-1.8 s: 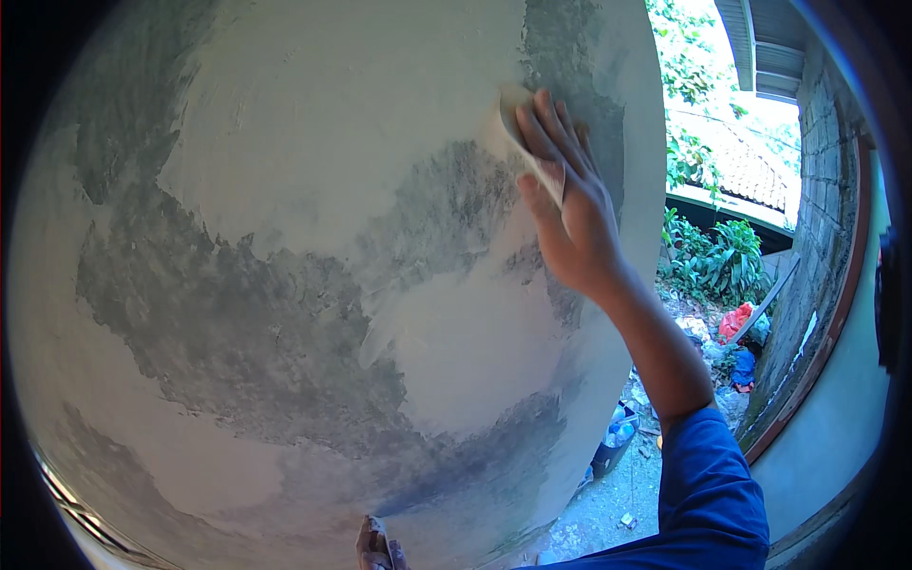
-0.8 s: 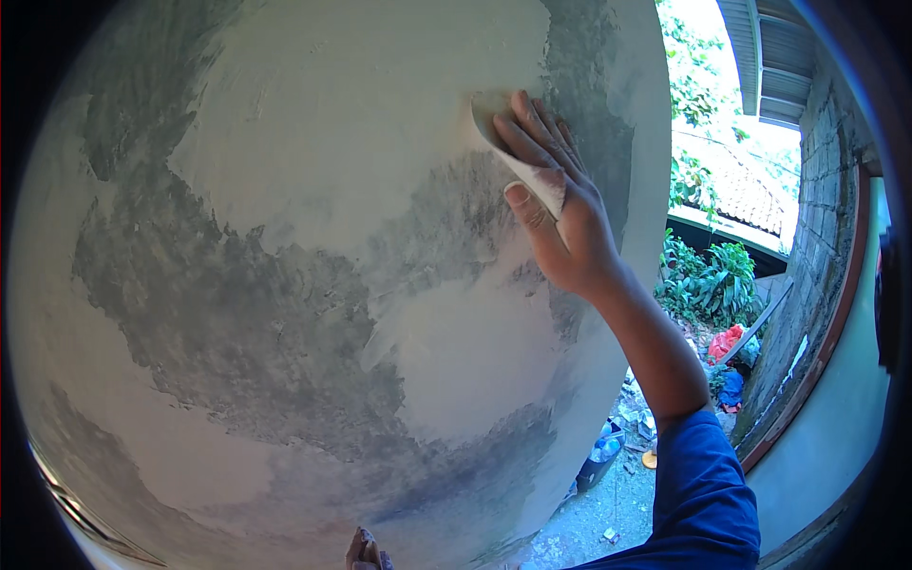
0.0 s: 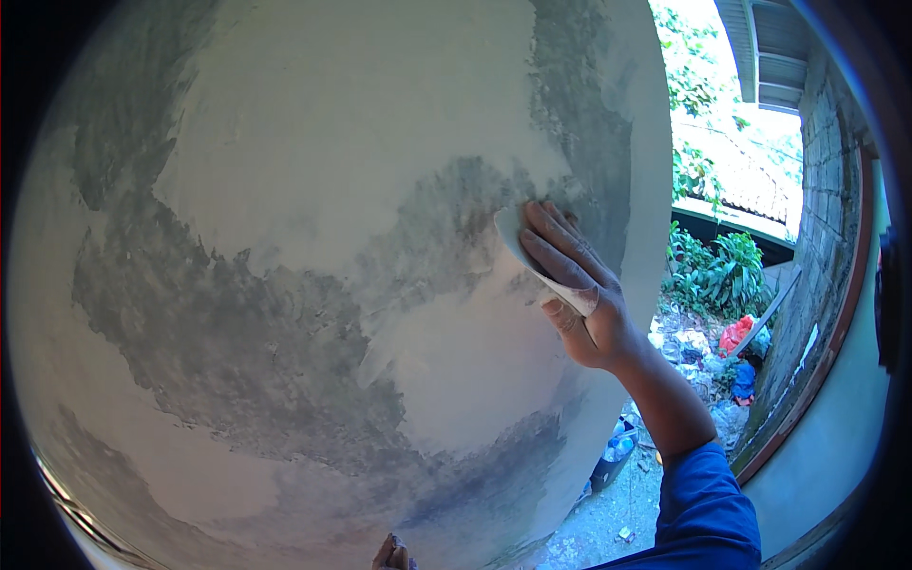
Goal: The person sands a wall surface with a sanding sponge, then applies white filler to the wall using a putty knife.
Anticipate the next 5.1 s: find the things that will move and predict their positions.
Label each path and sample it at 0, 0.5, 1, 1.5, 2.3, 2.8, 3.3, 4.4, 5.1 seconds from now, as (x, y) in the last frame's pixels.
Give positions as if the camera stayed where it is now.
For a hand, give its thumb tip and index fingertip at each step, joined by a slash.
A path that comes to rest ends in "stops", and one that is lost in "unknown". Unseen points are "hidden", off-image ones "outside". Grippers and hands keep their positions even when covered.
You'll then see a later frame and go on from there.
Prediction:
pale sandpaper sheet: (534, 259) (523, 235) (488, 218) (468, 108) (450, 48) (400, 100) (377, 122) (448, 470) (448, 450)
folded worn sandpaper piece: (398, 550) (394, 544) (386, 537) (395, 535) (389, 543) (385, 549) (380, 551) (378, 567) outside
left hand: (376, 563)/(386, 542) (399, 567)/(387, 541) (381, 548)/(379, 527) (386, 559)/(378, 540) (398, 552)/(380, 541) (396, 557)/(376, 543) (390, 557)/(372, 546) (391, 568)/(365, 554) outside/(358, 561)
right hand: (536, 289)/(524, 228) (516, 270)/(530, 196) (497, 259)/(504, 174) (467, 175)/(485, 81) (432, 100)/(414, 21) (409, 141)/(381, 65) (398, 165)/(366, 88) (465, 475)/(438, 450) (466, 464)/(447, 427)

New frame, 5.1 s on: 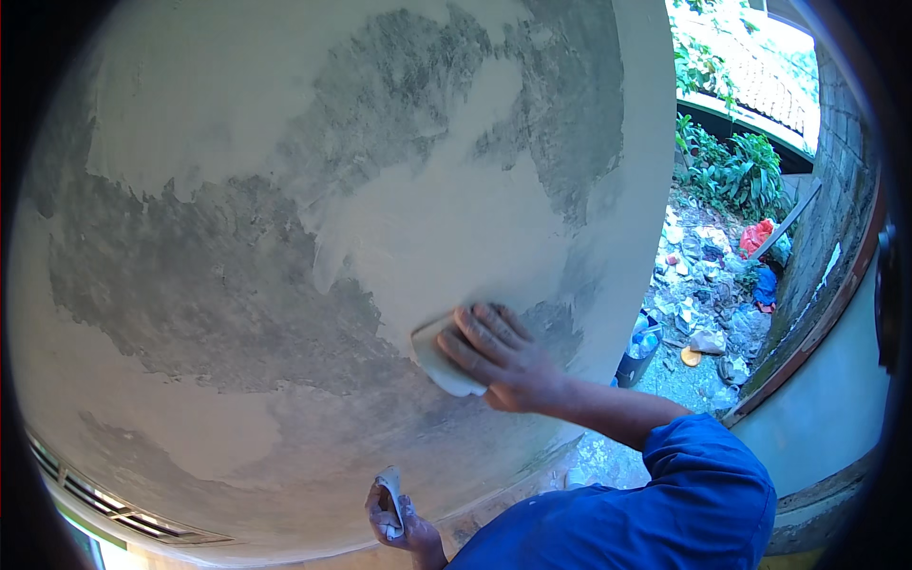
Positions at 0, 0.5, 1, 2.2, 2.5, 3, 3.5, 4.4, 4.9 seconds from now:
pale sandpaper sheet: (447, 356) (444, 363) (467, 325) (490, 312) (484, 230) (482, 186) (461, 186) (453, 145) (450, 222)
folded worn sandpaper piece: (392, 502) (395, 502) (400, 504) (409, 500) (412, 495) (416, 495) (424, 487) (404, 502) (402, 499)
left hand: (405, 500)/(378, 489) (406, 500)/(383, 490) (412, 501)/(384, 489) (421, 495)/(394, 481) (424, 492)/(399, 478) (428, 493)/(401, 479) (436, 487)/(423, 490) (417, 496)/(396, 483) (416, 493)/(394, 480)
right hand: (470, 369)/(441, 331) (466, 376)/(438, 340) (484, 347)/(477, 294) (508, 329)/(492, 284) (506, 277)/(504, 216) (506, 248)/(506, 179) (488, 247)/(481, 173) (481, 219)/(442, 170) (491, 246)/(454, 209)

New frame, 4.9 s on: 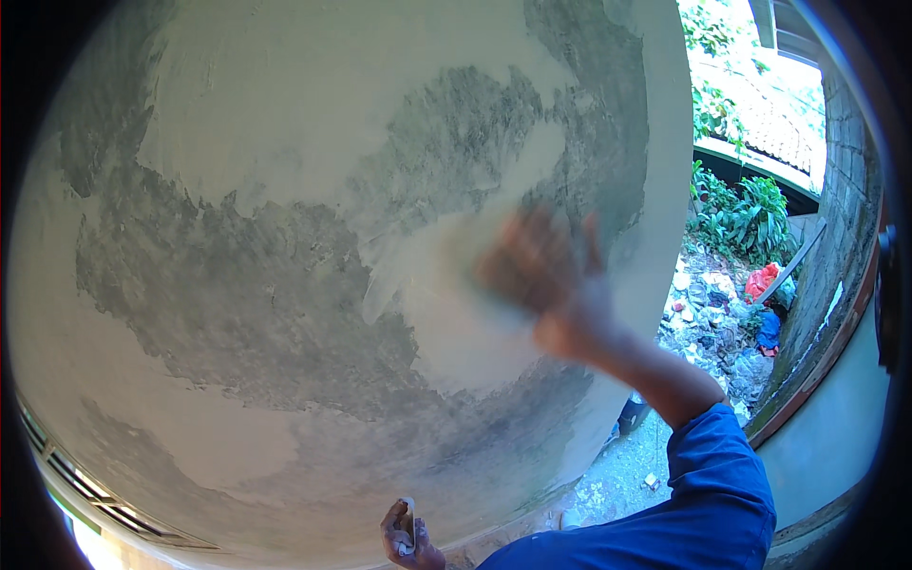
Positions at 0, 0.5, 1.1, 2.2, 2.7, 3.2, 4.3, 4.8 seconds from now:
pale sandpaper sheet: (489, 264) (475, 298) (486, 198) (518, 113) (515, 161) (488, 322) (608, 374) (617, 364)
folded worn sandpaper piece: (408, 524) (413, 519) (414, 524) (417, 522) (412, 526) (423, 523) (493, 486) (517, 479)
left hand: (421, 520)/(401, 505) (426, 516)/(412, 506) (427, 521)/(406, 506) (431, 520)/(413, 506) (417, 525)/(408, 521) (427, 529)/(412, 517) (504, 496)/(482, 481) (527, 490)/(505, 479)
right hand: (524, 290)/(495, 252) (507, 316)/(475, 282) (514, 261)/(489, 213) (534, 208)/(515, 149) (535, 242)/(518, 194) (518, 345)/(494, 314) (608, 384)/(604, 357) (620, 374)/(615, 345)

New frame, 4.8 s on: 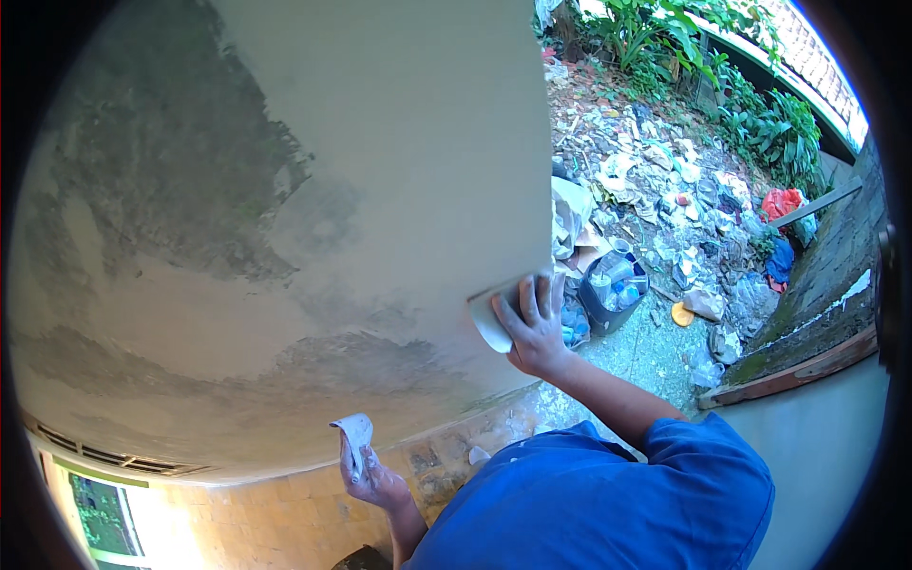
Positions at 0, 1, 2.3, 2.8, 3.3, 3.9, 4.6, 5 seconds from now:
pale sandpaper sheet: (499, 313) (549, 322) (475, 208) (462, 214) (454, 249) (451, 137) (489, 147) (472, 235)
folded worn sandpaper piece: (355, 437) (373, 420) (366, 431) (374, 421) (366, 430) (372, 420) (354, 443) (350, 453)
left hand: (364, 451)/(342, 436) (381, 436)/(360, 417) (373, 437)/(352, 423) (384, 422)/(367, 404) (383, 431)/(362, 413) (389, 422)/(367, 403) (374, 448)/(350, 431) (370, 460)/(347, 444)
right hand: (510, 322)/(491, 292) (528, 334)/(536, 309) (470, 262)/(450, 197) (466, 262)/(431, 217) (476, 273)/(429, 242) (462, 193)/(426, 128) (483, 205)/(470, 138) (482, 257)/(454, 211)

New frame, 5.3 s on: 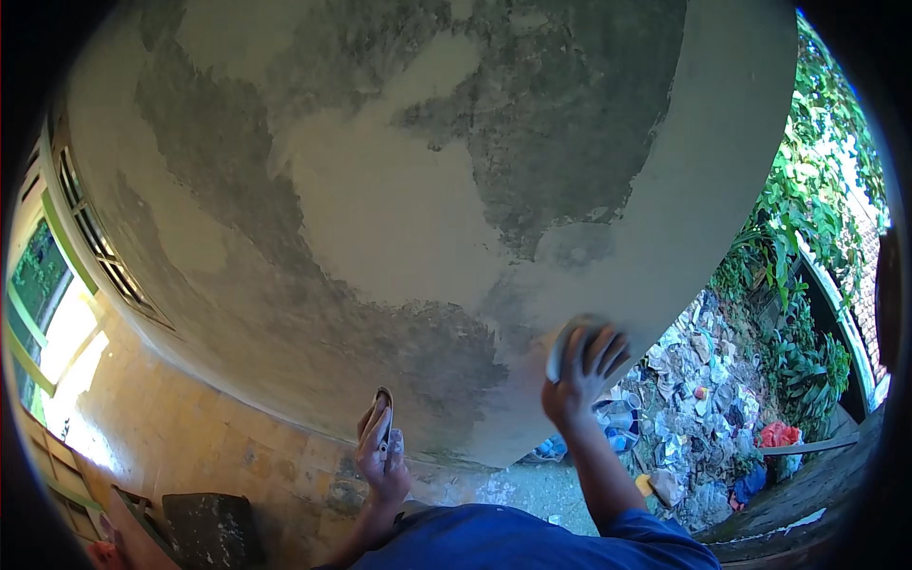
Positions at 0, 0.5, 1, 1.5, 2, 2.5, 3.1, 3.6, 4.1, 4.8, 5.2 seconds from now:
pale sandpaper sheet: (569, 348) (593, 324) (607, 331) (617, 301) (625, 306) (589, 375) (602, 361) (552, 396) (545, 397) (572, 335) (543, 380)
folded worn sandpaper piece: (383, 418) (402, 412) (391, 415) (388, 419) (393, 421) (378, 423) (381, 422) (385, 422) (387, 416) (373, 417) (374, 416)
left hand: (396, 432)/(387, 406) (413, 427)/(406, 402) (403, 428)/(399, 403) (400, 431)/(394, 406) (401, 434)/(397, 409) (388, 438)/(380, 412) (390, 437)/(381, 411) (395, 436)/(386, 410) (395, 431)/(387, 405) (384, 428)/(371, 397) (384, 430)/(373, 401)
right hand: (563, 363)/(572, 328) (572, 347)/(591, 310) (586, 352)/(609, 319) (591, 336)/(617, 289) (588, 338)/(618, 298) (578, 384)/(594, 355) (583, 376)/(601, 343) (555, 409)/(551, 380) (551, 410)/(539, 381) (563, 357)/(562, 320) (553, 390)/(547, 358)

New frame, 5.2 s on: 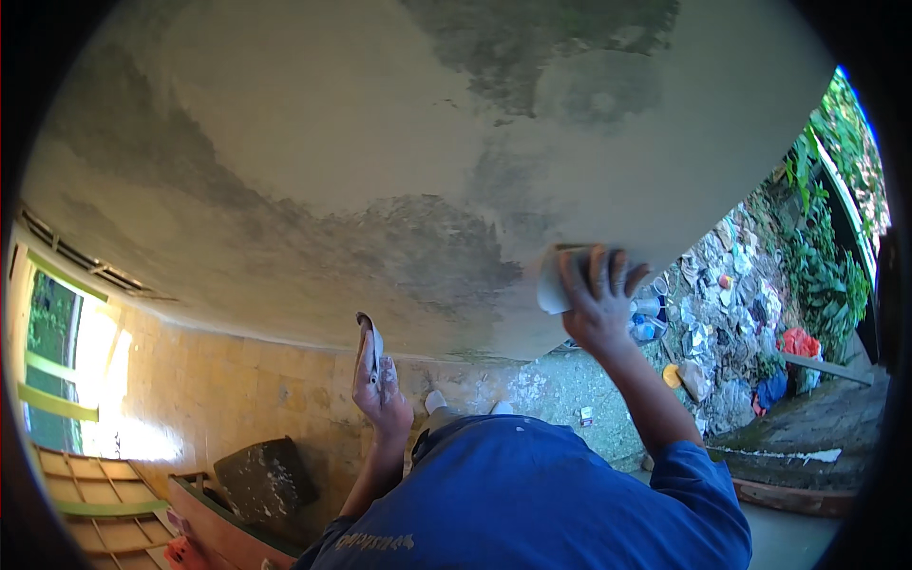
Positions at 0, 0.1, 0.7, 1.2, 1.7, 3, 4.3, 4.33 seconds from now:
pale sandpaper sheet: (563, 276) (604, 233) (615, 220) (586, 253) (572, 259) (640, 193) (569, 286) (568, 280)
folded worn sandpaper piece: (370, 346) (371, 350) (387, 340) (381, 345) (388, 335) (385, 344) (388, 355) (385, 357)
left hand: (384, 360)/(366, 329) (384, 361)/(367, 331) (398, 356)/(384, 325) (397, 355)/(380, 324) (399, 347)/(381, 315) (397, 354)/(380, 324) (399, 363)/(384, 334) (398, 363)/(383, 334)
right hand: (575, 286)/(565, 250) (603, 253)/(604, 207) (588, 244)/(623, 198) (583, 270)/(601, 227) (576, 274)/(568, 234) (617, 236)/(645, 182) (567, 300)/(567, 259) (569, 303)/(566, 264)

